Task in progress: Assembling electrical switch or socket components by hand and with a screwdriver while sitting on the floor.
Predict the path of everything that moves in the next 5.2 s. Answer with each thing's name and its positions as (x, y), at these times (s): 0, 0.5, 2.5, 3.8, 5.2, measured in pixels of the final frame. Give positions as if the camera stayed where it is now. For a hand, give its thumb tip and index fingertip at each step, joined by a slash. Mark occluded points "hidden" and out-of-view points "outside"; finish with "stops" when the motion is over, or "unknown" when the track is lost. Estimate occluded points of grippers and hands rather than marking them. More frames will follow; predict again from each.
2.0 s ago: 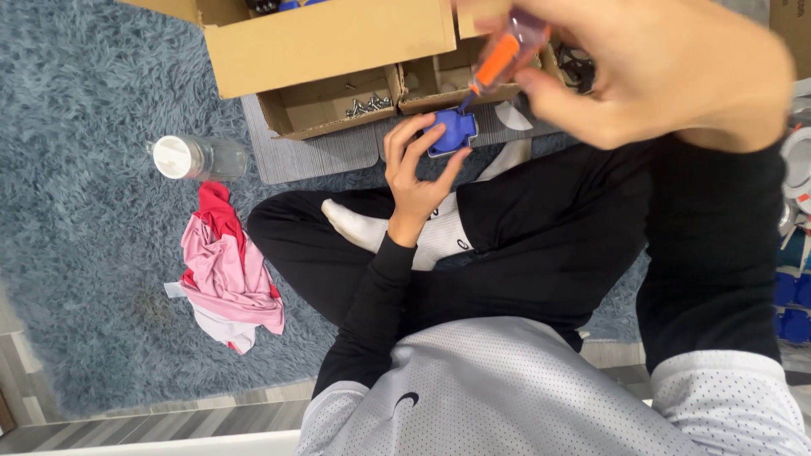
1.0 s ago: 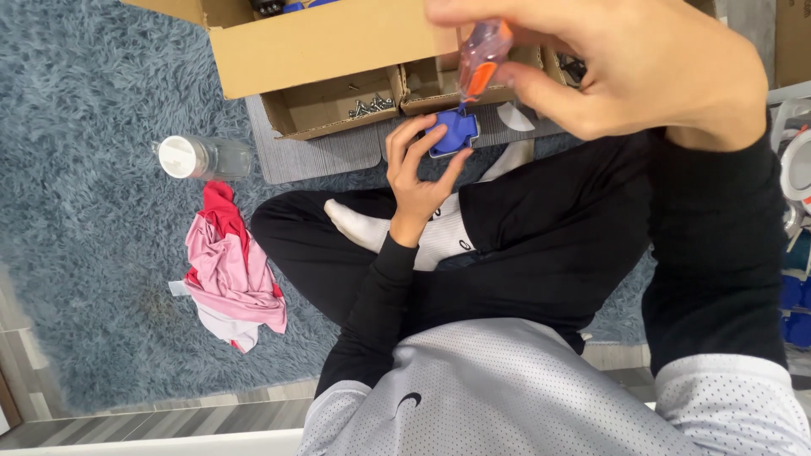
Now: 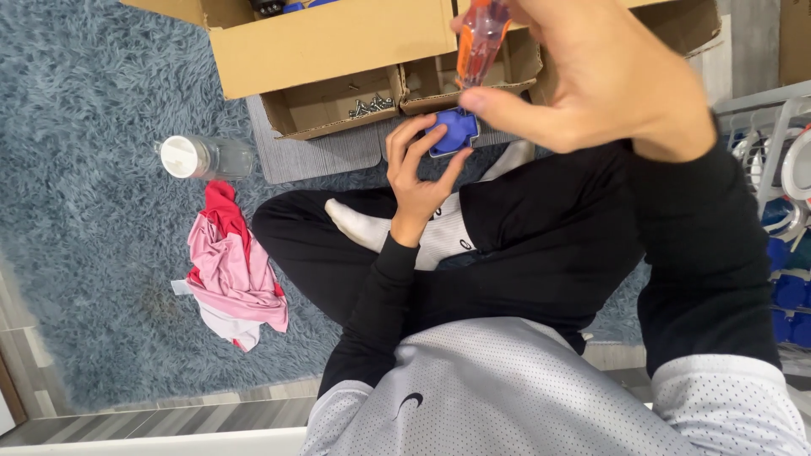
right hand: (470, 94)/(472, 36) (418, 76)/(449, 7) (428, 45)/(479, 33) (472, 76)/(455, 48) unknown

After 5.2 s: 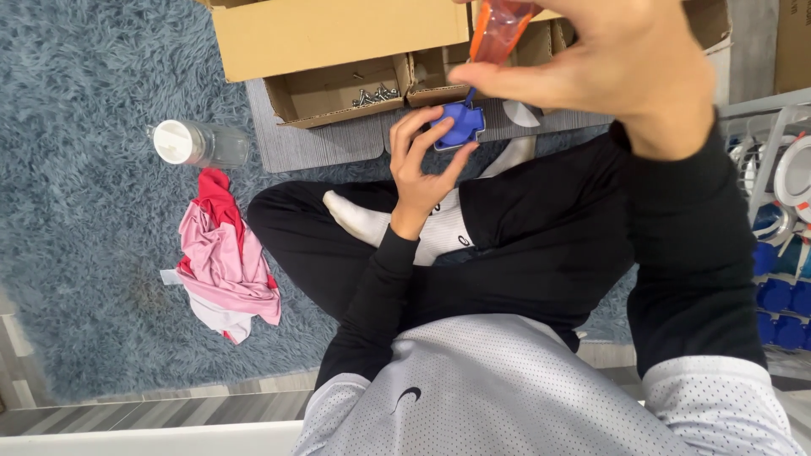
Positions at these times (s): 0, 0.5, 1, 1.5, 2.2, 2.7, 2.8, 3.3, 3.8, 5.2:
orange-handled screwdriver: hidden (515, 32) (418, 68) (429, 69) (541, 163) (527, 193) (524, 193) (524, 194) (526, 202) (596, 108)
small silver screw: hidden hidden hidden hidden (398, 169) (408, 207) (407, 207) (408, 216) (424, 229) (452, 164)
left hand: (472, 141)/(449, 123) (470, 140)/(448, 123) (470, 141)/(446, 120) (467, 141)/(445, 118) (405, 179)/(403, 147) (416, 207)/(420, 196) (414, 208)/(418, 197) (414, 216)/(416, 209) (431, 227)/(434, 222) (472, 151)/(441, 110)

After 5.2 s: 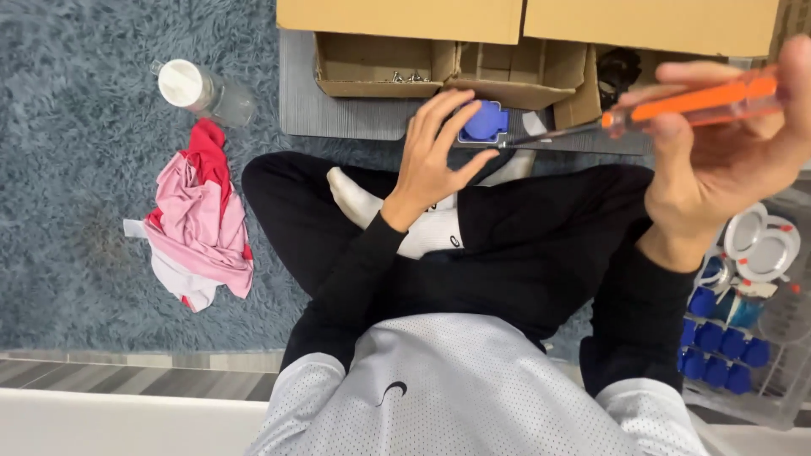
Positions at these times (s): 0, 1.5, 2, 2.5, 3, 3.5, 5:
orange-handled screwdriver: (646, 114) (570, 103) (562, 98) stops
right hand: (665, 113)/(795, 55) (578, 112)/(592, 24) (550, 105)/(580, 44) (560, 111)/(563, 28) (527, 110)/(565, 42) (568, 120)/(554, 23) (521, 111)/(548, 47)

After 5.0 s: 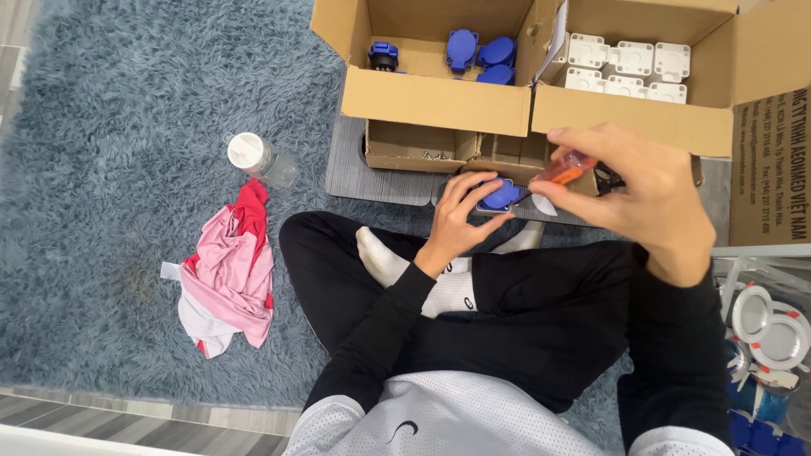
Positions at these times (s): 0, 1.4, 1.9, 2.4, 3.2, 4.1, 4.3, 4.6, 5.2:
orange-handled screwdriver: (561, 174) (564, 173) (559, 187) (546, 184) (563, 168) (541, 155) (515, 147) (495, 140) (505, 146)
right hand: (534, 184)/(554, 140) (516, 168)/(559, 137) (571, 199)/(543, 144) (534, 197)/(541, 150) (543, 167)/(580, 132) (562, 164)/(608, 148) (527, 158)/(565, 142) (505, 153)/(534, 135) (518, 156)/(549, 137)

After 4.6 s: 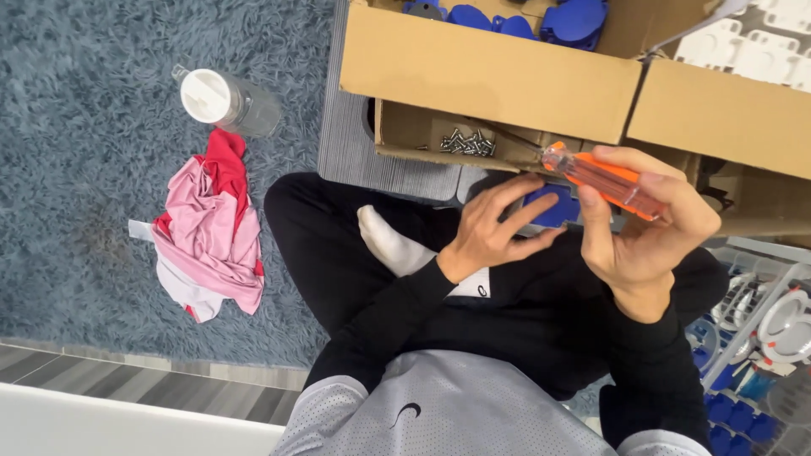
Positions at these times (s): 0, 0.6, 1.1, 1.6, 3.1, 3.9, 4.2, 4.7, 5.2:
orange-handled screwdriver: (577, 168) (588, 175) (669, 247) (663, 306) (593, 298) (507, 309) (496, 326) (594, 275) (625, 266)
blue-lidded socket with white base: (551, 208) (553, 207) (557, 211) (559, 227) (559, 227) (559, 227) (559, 227) (564, 214) (569, 218)
small silver screw: hidden hidden (531, 164) (482, 243) (471, 277) hidden hidden hidden hidden
left hand: (560, 221)/(553, 195) (563, 219)/(556, 195) (565, 237)/(553, 200) (492, 274)/(484, 250) (464, 271)/(467, 263) (521, 325)/(532, 295) (521, 330)/(505, 312) (612, 282)/(611, 269) (631, 276)/(658, 252)
right hand: (586, 186)/(650, 184) (604, 190)/(673, 191) (695, 267)/(784, 291) (717, 333)/(770, 337) (629, 310)/(679, 296) (520, 308)/(552, 272) (550, 251)/(588, 228) (529, 226)/(572, 217) (531, 228)/(570, 216)

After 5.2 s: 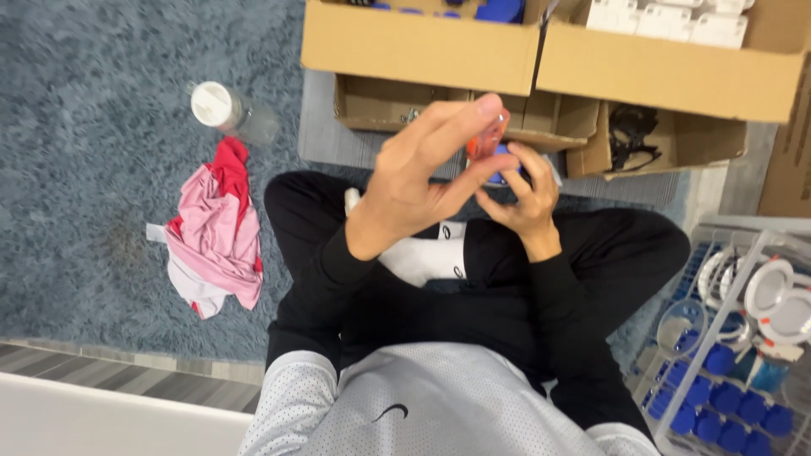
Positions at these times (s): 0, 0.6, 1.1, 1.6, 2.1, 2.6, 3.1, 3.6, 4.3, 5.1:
orange-handled screwdriver: (485, 137) (489, 140) (490, 136) (495, 146) (493, 145) (499, 137) (498, 158) (500, 159) (497, 139) (491, 151)
left hand: (505, 158)/(489, 105) (500, 141)/(520, 118) (504, 144)/(526, 101) (523, 159)/(529, 108) (521, 159)/(535, 102) (501, 138)/(539, 94) (498, 138)/(547, 109) (507, 139)/(557, 117) (519, 151)/(544, 95) (489, 133)/(543, 107)

